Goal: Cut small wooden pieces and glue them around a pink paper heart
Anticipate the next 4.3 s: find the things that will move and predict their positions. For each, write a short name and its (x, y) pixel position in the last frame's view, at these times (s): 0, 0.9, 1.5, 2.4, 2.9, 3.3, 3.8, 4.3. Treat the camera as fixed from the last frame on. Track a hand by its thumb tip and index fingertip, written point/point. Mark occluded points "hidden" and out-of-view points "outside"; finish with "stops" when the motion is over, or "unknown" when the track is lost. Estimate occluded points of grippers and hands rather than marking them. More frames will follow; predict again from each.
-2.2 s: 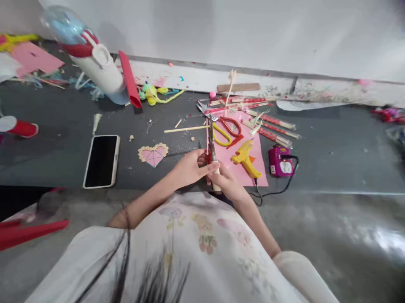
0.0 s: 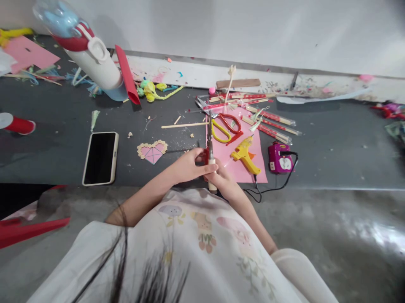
shears with red and cream handles: (210, 154) (212, 152) (208, 161) (206, 162) (207, 162) (205, 162) (206, 161) (208, 153)
long thin wooden stick: (185, 125) (186, 122) (199, 132) (197, 134) (197, 134) (195, 136) (196, 132) (182, 126)
left hand: (220, 169)/(214, 158) (223, 166)/(216, 158) (194, 135)/(195, 137) (193, 137)/(193, 140) (194, 136)/(194, 138) (191, 138)/(191, 141) (192, 138)/(195, 133) (218, 166)/(212, 161)
right hand: (204, 169)/(203, 162) (205, 169)/(205, 162) (205, 177)/(203, 172) (205, 180)/(203, 174) (217, 180)/(203, 174) (207, 182)/(202, 174) (205, 174)/(199, 170) (203, 170)/(201, 163)

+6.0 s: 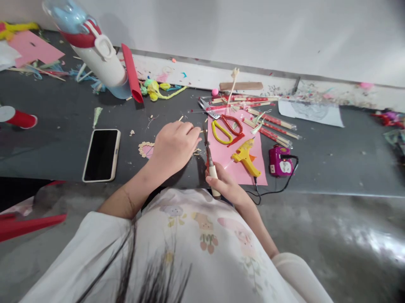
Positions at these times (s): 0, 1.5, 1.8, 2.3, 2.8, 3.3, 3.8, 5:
long thin wooden stick: (201, 131) (199, 135) (186, 128) (185, 128) (185, 127) (189, 129) (203, 133) (199, 133)
left hand: (197, 137)/(198, 133) (193, 137)/(193, 140) (201, 143)/(197, 143) (222, 171)/(213, 162) (223, 170)/(215, 164) (208, 152)/(203, 147) (198, 137)/(198, 138) (197, 137)/(197, 138)
right hand: (206, 177)/(205, 168) (206, 177)/(204, 175) (207, 169)/(205, 167) (205, 173)/(202, 164) (207, 173)/(207, 170) (209, 171)/(208, 168) (209, 179)/(207, 174) (207, 175)/(204, 171)

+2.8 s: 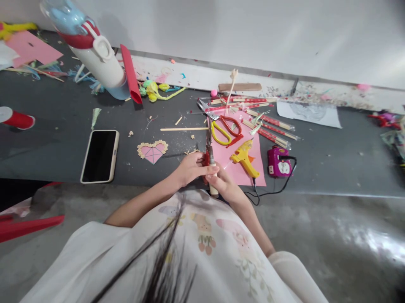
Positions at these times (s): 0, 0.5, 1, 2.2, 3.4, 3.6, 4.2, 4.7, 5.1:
long thin wooden stick: (184, 129) (188, 130) (201, 135) (198, 135) (184, 130) (186, 129) (201, 133) stops
left hand: (221, 172)/(214, 165) (207, 153)/(202, 149) (197, 138)/(196, 139) (196, 139)/(196, 140) (220, 169)/(211, 163) (222, 168)/(214, 165) (197, 136)/(196, 136) (198, 138)/(196, 141) (196, 140)/(194, 142)
right hand: (205, 174)/(206, 171) (207, 172)/(206, 169) (207, 181)/(206, 176) (206, 176)/(203, 173) (205, 173)/(203, 165) (206, 172)/(205, 166) (207, 177)/(206, 172) stops

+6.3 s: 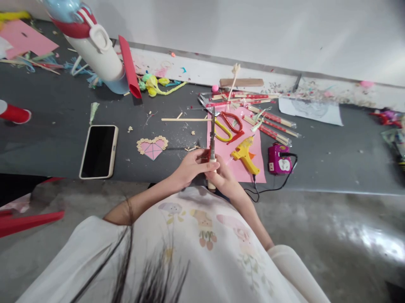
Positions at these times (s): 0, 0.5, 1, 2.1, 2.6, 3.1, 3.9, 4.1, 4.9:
shears with red and cream handles: (212, 151) (211, 151) (214, 155) (207, 160) (208, 160) (210, 154) (210, 154) (211, 153) (210, 160)
long thin wooden stick: (186, 120) (185, 121) (189, 123) (198, 135) (199, 132) (183, 125) (182, 125) (185, 125) (200, 130)
left hand: (220, 167)/(216, 158) (220, 167)/(216, 160) (205, 147)/(202, 128) (195, 136)/(193, 140) (197, 135)/(196, 137) (222, 170)/(214, 160) (223, 171)/(213, 162) (223, 167)/(215, 163) (197, 134)/(193, 136)
right hand: (205, 169)/(206, 159) (204, 169)/(205, 162) (208, 168)/(209, 164) (209, 180)/(207, 176) (206, 175)/(204, 173) (204, 171)/(205, 162) (205, 171)/(206, 166) (206, 170)/(207, 166) (210, 177)/(204, 172)

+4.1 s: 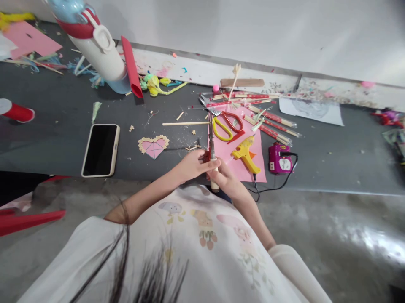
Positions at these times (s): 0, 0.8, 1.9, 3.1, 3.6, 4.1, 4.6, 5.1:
long thin wooden stick: (185, 124) (200, 129) (199, 131) (186, 127) (191, 124) (201, 128) (200, 128) (199, 131)
left hand: (223, 165)/(215, 162) (197, 133)/(194, 135) (196, 134)/(192, 140) (222, 165)/(212, 156) (216, 154)/(209, 150) (196, 131)/(196, 131) (195, 132)/(193, 136) (195, 134)/(192, 139)
right hand: (206, 169)/(207, 165) (210, 175)/(204, 170) (206, 174)/(204, 171) (207, 170)/(207, 165) (209, 165)/(210, 162) (209, 172)/(205, 169) (218, 171)/(202, 169) (211, 173)/(206, 174)

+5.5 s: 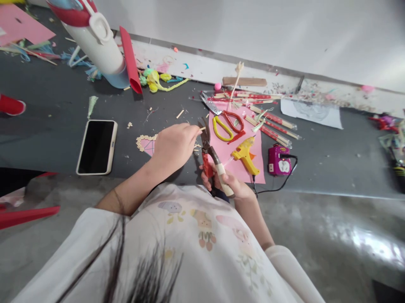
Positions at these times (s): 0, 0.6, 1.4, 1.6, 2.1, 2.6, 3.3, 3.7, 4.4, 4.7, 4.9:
shears with red and cream handles: (209, 157) (208, 158) (213, 150) (211, 151) (211, 152) (212, 151) (210, 157) (208, 157) (208, 158) (212, 154) (214, 149)
long thin wooden stick: (202, 129) (201, 131) (190, 118) (187, 121) (185, 122) (187, 119) (201, 129) (199, 131) (199, 130) (189, 124) (190, 119)
left hand: (199, 132)/(195, 138) (193, 135)/(192, 141) (218, 162)/(212, 161) (223, 166)/(216, 161) (220, 167)/(217, 163) (223, 163)/(217, 164) (198, 133)/(193, 136) (196, 134)/(192, 138) (196, 134)/(191, 140) (202, 139)/(199, 136) (219, 163)/(214, 156)
right hand: (222, 175)/(203, 171) (212, 175)/(205, 172) unknown

